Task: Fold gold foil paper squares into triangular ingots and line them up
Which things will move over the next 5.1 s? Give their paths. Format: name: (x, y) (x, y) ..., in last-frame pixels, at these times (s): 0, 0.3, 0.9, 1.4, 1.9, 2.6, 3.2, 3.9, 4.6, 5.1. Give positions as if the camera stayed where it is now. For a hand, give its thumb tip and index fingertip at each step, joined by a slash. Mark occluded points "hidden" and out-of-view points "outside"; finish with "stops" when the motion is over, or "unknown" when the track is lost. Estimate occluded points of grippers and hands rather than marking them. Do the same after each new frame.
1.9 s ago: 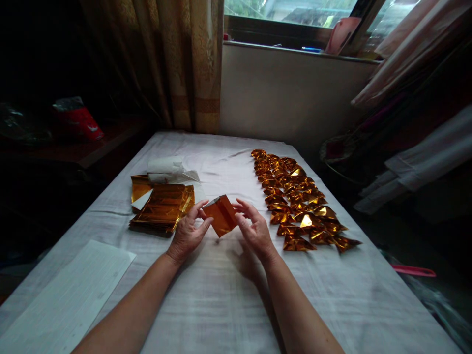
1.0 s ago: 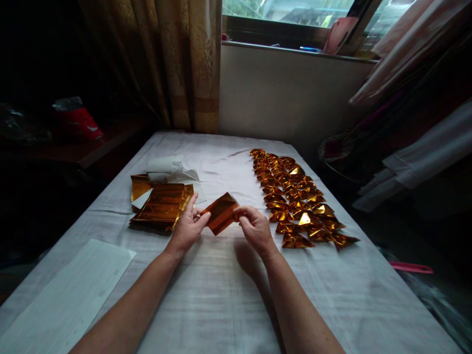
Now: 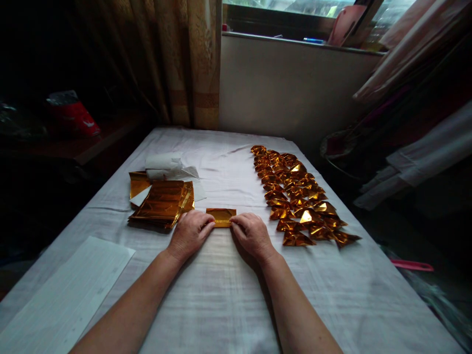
left hand: (213, 223)/(213, 224) (212, 222)/(212, 222) (211, 223)/(210, 225) (210, 222)/(210, 225) (215, 231)/(224, 223) (212, 246)/(215, 226) (207, 242)/(213, 225) stops
right hand: (233, 223)/(229, 224) (233, 221)/(231, 221) (230, 222)/(226, 221) (225, 241)/(227, 220) (226, 240)/(229, 219) unknown

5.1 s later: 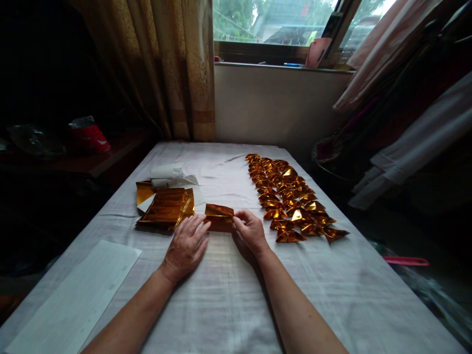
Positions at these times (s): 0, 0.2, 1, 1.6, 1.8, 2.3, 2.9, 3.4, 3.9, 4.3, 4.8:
gold foil paper square with white back: (219, 218) (220, 215) (223, 210) (224, 218) (222, 220) (217, 232) stops
left hand: (205, 239)/(212, 224) (213, 238)/(220, 226) (214, 213)/(217, 211) (207, 215)/(213, 212) (207, 223)/(214, 219) (208, 246)/(212, 243) (206, 238)/(203, 242) (217, 248)/(223, 242) (207, 252)/(213, 243) stops
right hand: (235, 218)/(233, 219) (235, 215)/(235, 211) (232, 217)/(234, 203) (240, 214)/(233, 214) (236, 219)/(229, 218) (231, 242)/(226, 241) (231, 233)/(233, 238) (231, 233)/(234, 230) (233, 232)/(234, 232) (214, 250)/(209, 239) (233, 254)/(229, 238)

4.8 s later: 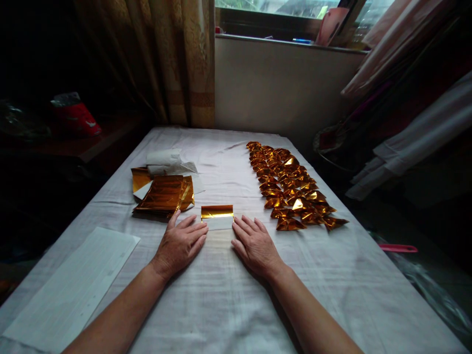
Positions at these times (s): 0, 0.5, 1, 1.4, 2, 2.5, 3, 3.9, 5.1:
gold foil paper square with white back: (218, 217) (218, 217) (218, 218) (219, 218) (237, 208) (218, 215) (216, 216) (216, 217) (217, 211)
left hand: (205, 237)/(211, 232) (203, 233)/(210, 227) (206, 233)/(211, 214) (210, 235)/(211, 212) (210, 237)/(212, 213) (212, 240)/(212, 216) (214, 241)/(213, 219) (209, 231)/(211, 222) (207, 220)/(208, 218)
right hand: (234, 242)/(229, 226) (232, 228)/(232, 217) (232, 230)/(231, 214) (234, 226)/(229, 222) (251, 205)/(247, 201) (231, 207)/(229, 196) (221, 240)/(219, 217) (220, 235)/(220, 218) (229, 217)/(225, 216)

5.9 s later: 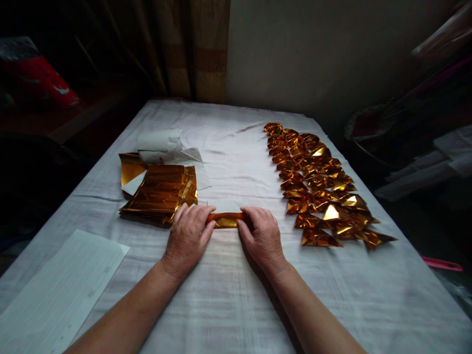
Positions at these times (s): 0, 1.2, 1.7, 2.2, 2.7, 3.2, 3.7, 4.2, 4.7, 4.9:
gold foil paper square with white back: (225, 215) (224, 214) (225, 214) (225, 213) (223, 215) (224, 217) (221, 223) stops
left hand: (211, 220)/(215, 210) (229, 253)/(232, 224) (215, 258)/(217, 228) (212, 248)/(217, 227) (210, 248)/(216, 228) (212, 256)/(218, 235) (208, 247)/(216, 235) (212, 241)/(214, 237) stops
right hand: (242, 219)/(239, 211) (226, 251)/(229, 219) (235, 250)/(240, 219) (216, 252)/(216, 221) (232, 249)/(234, 219) (232, 239)/(236, 215) (227, 238)/(223, 228) (216, 243)/(220, 235) (216, 237)/(221, 233) (217, 239)/(219, 236)

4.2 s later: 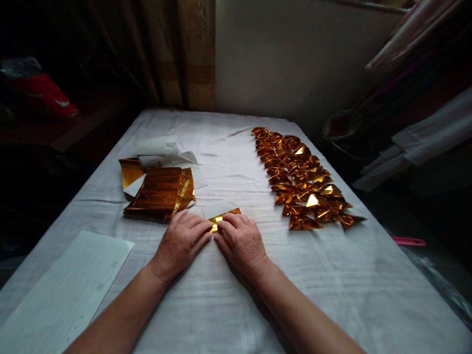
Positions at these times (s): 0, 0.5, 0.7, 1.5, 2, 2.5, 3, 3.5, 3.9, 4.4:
left hand: (211, 232)/(213, 229) (212, 231)/(212, 229) (213, 230)/(212, 230) (213, 222)/(208, 224) (211, 222)/(209, 224) (206, 221)/(211, 222) (213, 231)/(222, 224) (202, 233)/(214, 223) (200, 235)/(213, 226) (217, 234)/(216, 225)
right hand: (215, 234)/(218, 228) (215, 229)/(219, 226) (215, 230)/(217, 229) (220, 223)/(223, 226) (220, 225)/(221, 227) (224, 227)/(223, 228) (225, 227)/(224, 228) (226, 227)/(224, 229) (225, 226)/(222, 226) (232, 223)/(224, 220)

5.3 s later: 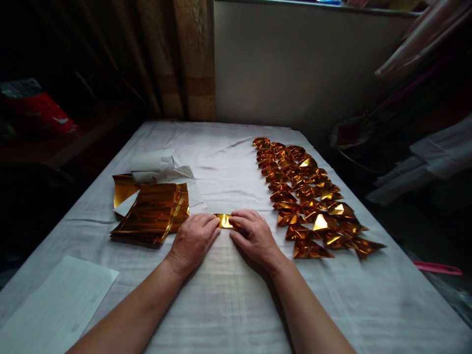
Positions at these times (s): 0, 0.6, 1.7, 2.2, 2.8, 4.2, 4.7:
left hand: (219, 227)/(220, 224) (220, 227)/(218, 225) (225, 245)/(230, 229) (226, 245)/(230, 228) (224, 242)/(230, 227) (215, 226)/(213, 229) (213, 225)/(212, 226)
right hand: (234, 231)/(227, 223) (235, 226)/(229, 221) (234, 216)/(235, 218) (231, 218)/(235, 217) (235, 224)/(230, 220) (234, 222)/(235, 226) (233, 219)/(236, 224)

